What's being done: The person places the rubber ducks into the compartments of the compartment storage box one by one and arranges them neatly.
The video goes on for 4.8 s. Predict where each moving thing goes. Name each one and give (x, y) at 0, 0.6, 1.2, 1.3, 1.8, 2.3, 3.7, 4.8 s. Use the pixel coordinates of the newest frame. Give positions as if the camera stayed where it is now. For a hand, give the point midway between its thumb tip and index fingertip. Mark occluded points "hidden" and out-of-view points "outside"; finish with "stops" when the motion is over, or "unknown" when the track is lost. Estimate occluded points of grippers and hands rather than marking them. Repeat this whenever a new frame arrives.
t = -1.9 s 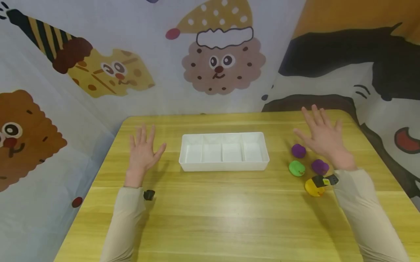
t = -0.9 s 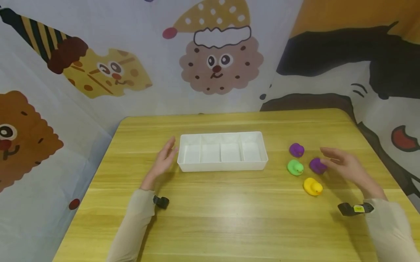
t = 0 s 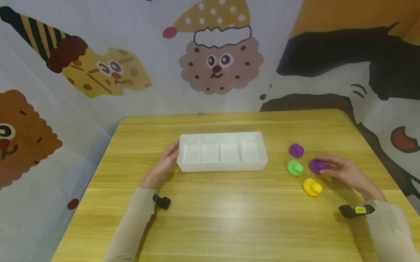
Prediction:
purple rubber duck: (317, 166) (317, 166) (317, 165) (316, 165) (314, 158) (304, 147) (238, 128) (190, 140)
right hand: (321, 164) (320, 166) (319, 165) (319, 165) (316, 157) (305, 145) (239, 128) (187, 141)

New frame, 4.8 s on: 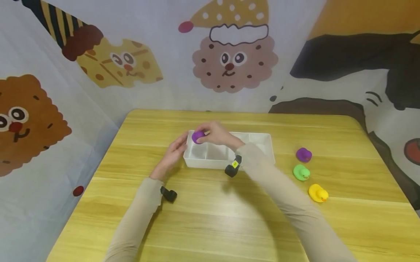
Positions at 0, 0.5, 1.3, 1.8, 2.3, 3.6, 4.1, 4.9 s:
purple rubber duck: (198, 137) (194, 146) (193, 150) (192, 151) (196, 151) stops
right hand: (196, 138) (193, 149) (193, 154) (194, 153) (192, 149) (211, 142) (233, 145) (275, 159)

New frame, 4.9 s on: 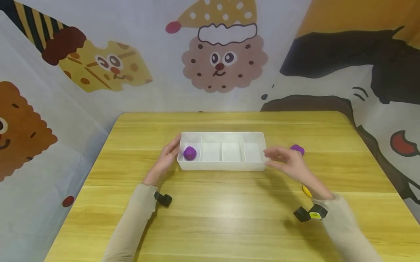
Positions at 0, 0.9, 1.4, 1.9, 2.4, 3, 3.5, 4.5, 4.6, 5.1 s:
yellow rubber duck: (306, 191) (306, 191) (306, 191) (313, 188) (311, 188) (312, 186) (310, 176) (287, 148) (284, 145) (263, 134)
right hand: (268, 159) (310, 173) (315, 180) (314, 186) (313, 188) (313, 187) (312, 177) (289, 149) (286, 146) (265, 135)

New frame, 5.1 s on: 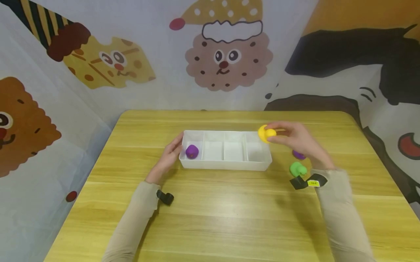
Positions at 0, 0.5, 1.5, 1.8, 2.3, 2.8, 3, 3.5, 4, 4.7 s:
yellow rubber duck: (266, 134) (244, 129) (212, 143) (212, 145) (209, 148) (211, 150) stops
right hand: (268, 134) (246, 129) (212, 143) (211, 146) (208, 151) (211, 153) (211, 153) (207, 145) (213, 140) (232, 133)

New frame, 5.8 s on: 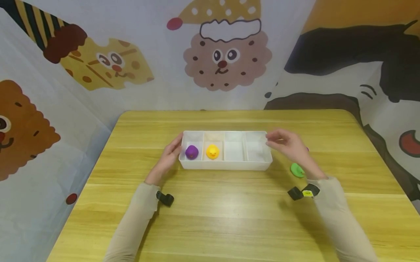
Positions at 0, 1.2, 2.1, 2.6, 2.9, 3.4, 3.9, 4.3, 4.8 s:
green rubber duck: (297, 170) (297, 170) (298, 169) (296, 168) (295, 164) (290, 153) (276, 145) (260, 141) (241, 141)
right hand: (268, 140) (300, 161) (304, 169) (302, 167) (300, 163) (295, 152) (281, 145) (263, 140) (244, 140)

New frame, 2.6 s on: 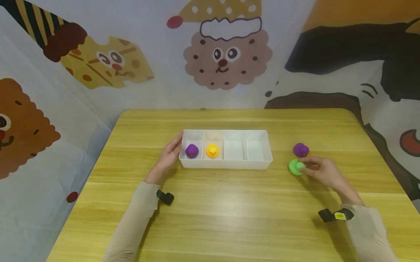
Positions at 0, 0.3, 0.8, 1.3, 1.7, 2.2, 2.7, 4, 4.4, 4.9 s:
green rubber duck: (296, 167) (295, 163) (290, 152) (276, 145) (260, 140) (241, 140) (231, 147) (230, 152) stops
right hand: (302, 166) (301, 162) (295, 151) (281, 144) (264, 139) (245, 139) (232, 147) (229, 151) (230, 153) (231, 147)

